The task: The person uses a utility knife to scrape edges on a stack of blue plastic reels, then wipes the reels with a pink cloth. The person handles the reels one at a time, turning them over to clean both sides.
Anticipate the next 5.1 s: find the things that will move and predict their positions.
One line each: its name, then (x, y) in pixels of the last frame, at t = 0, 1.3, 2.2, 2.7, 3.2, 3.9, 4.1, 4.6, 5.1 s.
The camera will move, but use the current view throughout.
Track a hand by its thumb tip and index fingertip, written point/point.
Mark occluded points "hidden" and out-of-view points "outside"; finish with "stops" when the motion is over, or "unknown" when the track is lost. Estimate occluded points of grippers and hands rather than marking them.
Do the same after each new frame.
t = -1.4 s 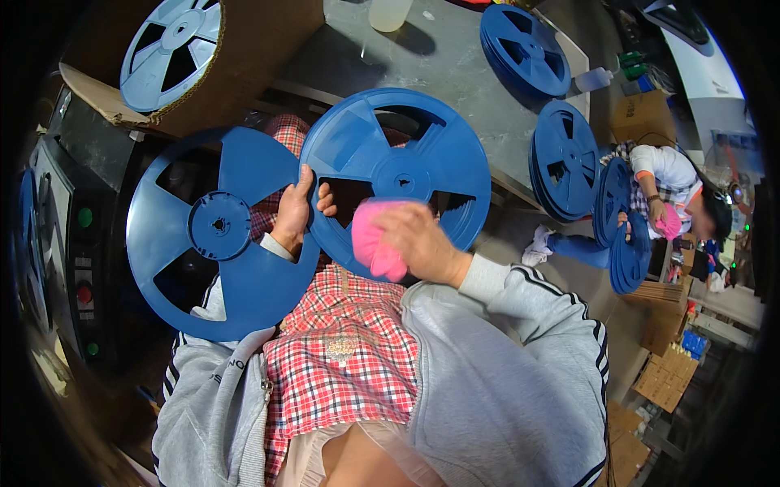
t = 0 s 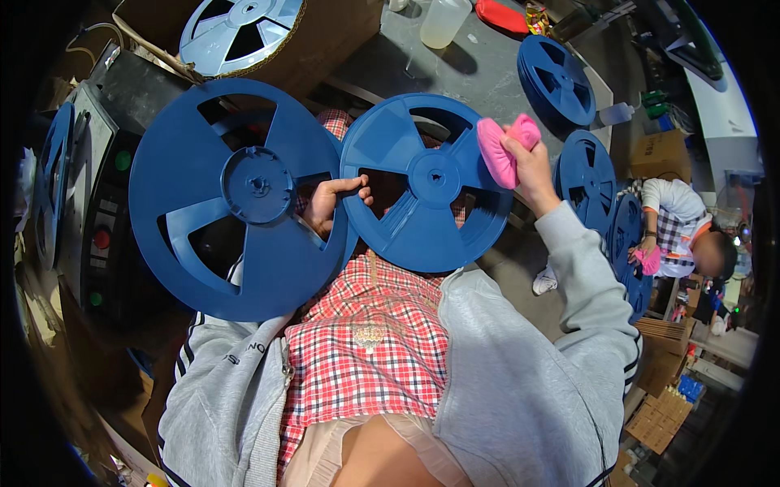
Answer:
pink cloth: (502, 149) (407, 154) (442, 163) (536, 202) (528, 208) (531, 202) (587, 194) (447, 138) (405, 217)
blue plastic reel: (431, 179) (428, 183) (427, 179) (431, 175) (429, 174) (429, 172) (439, 152) (266, 156) (255, 181)
stack of blue plastic reels: (255, 189) (259, 196) (254, 190) (252, 191) (255, 190) (265, 189) (266, 188) (239, 186) (250, 190)
left hand: (355, 178)/(363, 181) (356, 166)/(367, 186) (346, 153)/(367, 174) (356, 164)/(362, 178) (360, 177)/(365, 182) (363, 181)/(365, 182) (362, 179)/(368, 179) (347, 178)/(361, 174) (360, 176)/(364, 178)
right hand: (499, 139)/(500, 126) (423, 156)/(426, 129) (445, 176)/(448, 155) (538, 195)/(535, 190) (536, 194)/(522, 185) (542, 187)/(523, 182) (606, 178)/(581, 167) (455, 118)/(421, 90) (421, 220)/(410, 194)

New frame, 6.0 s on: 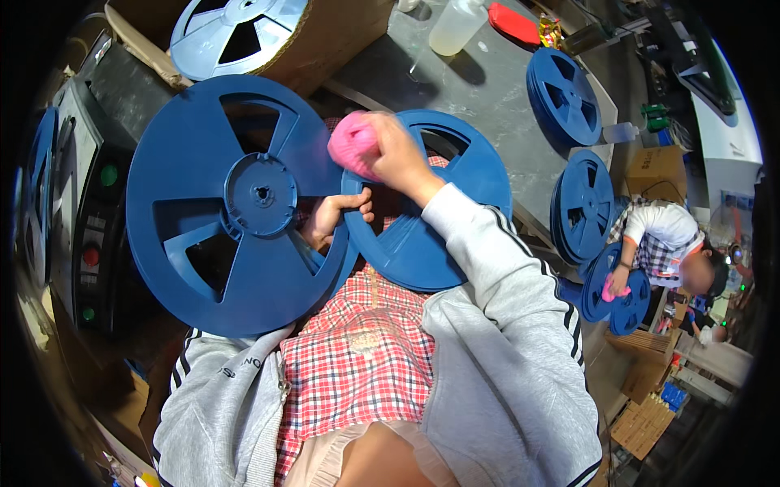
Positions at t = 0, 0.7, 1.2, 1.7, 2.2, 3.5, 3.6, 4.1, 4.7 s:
pink cloth: (353, 144) (372, 184) (467, 171) (492, 221) (524, 219) (620, 246) (565, 270) (469, 190) (435, 251)
blue plastic reel: (257, 196) (264, 192) (262, 193) (257, 195) (256, 193) (269, 186) (259, 187) hidden hidden
blue plastic reel: (429, 198) (430, 196) (431, 195) (433, 196) (433, 204) (443, 174) (397, 178) (256, 199) (248, 213)
left hand: (363, 195)/(365, 197) (336, 165)/(370, 174) (359, 174)/(367, 198) (354, 172)/(364, 197) (355, 172)/(362, 196) (365, 192)/(369, 195) (352, 191)/(363, 192) (357, 198)/(370, 190) (357, 210)/(371, 194)
right hand: (374, 149)/(371, 120) (378, 196)/(368, 171) (461, 179)/(469, 161) (478, 237)/(486, 221) (518, 216)/(528, 203) (606, 227)/(579, 190) (556, 253)/(468, 172) (466, 186)/(479, 169) (442, 262)/(442, 247)

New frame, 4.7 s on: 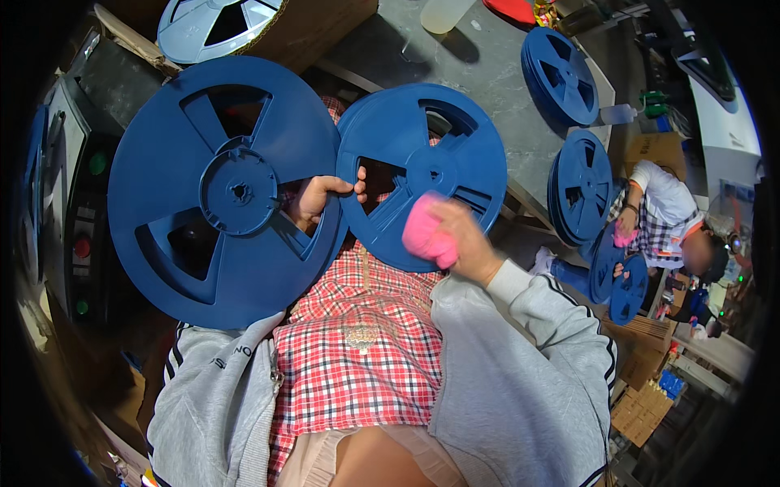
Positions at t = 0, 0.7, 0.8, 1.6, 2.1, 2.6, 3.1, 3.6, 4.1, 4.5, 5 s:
pink cloth: (429, 230) (437, 136) (441, 136) (368, 144) (368, 179) (388, 215) (397, 203) (409, 256) (511, 218) (540, 215) (437, 293)
blue plastic reel: (236, 192) (245, 193) (246, 193) (233, 171) (237, 177) (244, 178) (229, 180) (223, 183) (231, 185) (243, 186) hidden
blue plastic reel: (429, 174) (425, 183) (423, 181) (422, 179) (428, 178) (429, 176) (423, 186) (422, 184) (427, 180) (441, 173) (254, 198)
stack of blue plastic reels: (233, 196) (241, 196) (241, 197) (235, 175) (238, 182) (239, 185) (229, 186) (227, 188) (230, 190) (238, 193) (217, 190)
left hand: (347, 188)/(362, 172) (350, 190)/(366, 174) (352, 189)/(367, 173) (324, 141)/(347, 171) (325, 147)/(351, 155) (352, 158)/(364, 173) (343, 165)/(353, 175) (338, 163)/(348, 174) (347, 166)/(357, 173) (354, 175)/(364, 174) (337, 165)/(345, 167)
right hand: (436, 242)/(436, 226) (440, 141)/(445, 123) (436, 135)/(446, 118) (375, 157)/(373, 125) (351, 192)/(351, 177) (390, 231)/(382, 216) (400, 221)/(394, 197) (417, 267)/(404, 255) (523, 206)/(510, 197) (543, 201)/(540, 186) (468, 238)/(361, 167)

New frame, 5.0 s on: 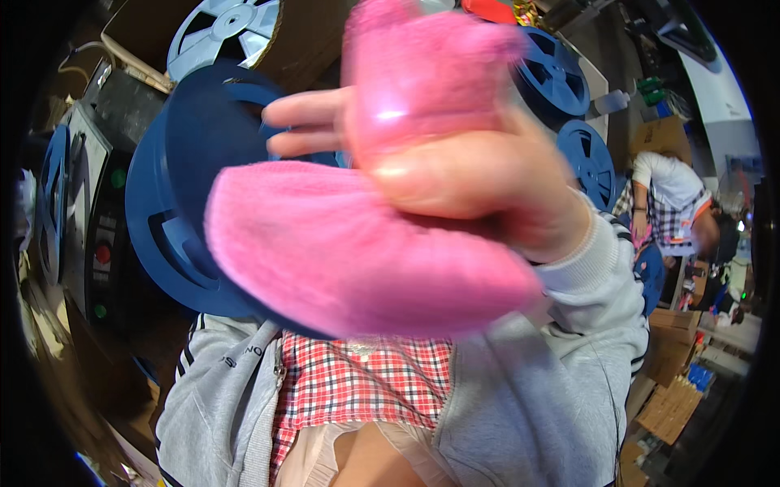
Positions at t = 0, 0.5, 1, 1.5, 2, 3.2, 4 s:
pink cloth: (384, 213) (405, 226) (382, 218) (358, 227) (342, 237) (400, 241) (387, 233)
blue plastic reel: (268, 195) (271, 160) (261, 159) (258, 163) (256, 169) (279, 182) (255, 198)
stack of blue plastic reels: (238, 198) (253, 193) (253, 176) (252, 178) (249, 183) (275, 192) (261, 215)
left hand: (347, 176)/(355, 178) (345, 179)/(362, 180) (344, 176)/(359, 177) (341, 174)/(355, 176) (323, 177)/(339, 177) (385, 197)/(401, 205) (350, 208)/(381, 193)
right hand: (387, 153)/(329, 130) (394, 216)/(384, 213) (372, 203)/(370, 207) (348, 224)/(349, 223) (331, 231)/(330, 219) (397, 230)/(388, 206) (382, 221)/(366, 206)

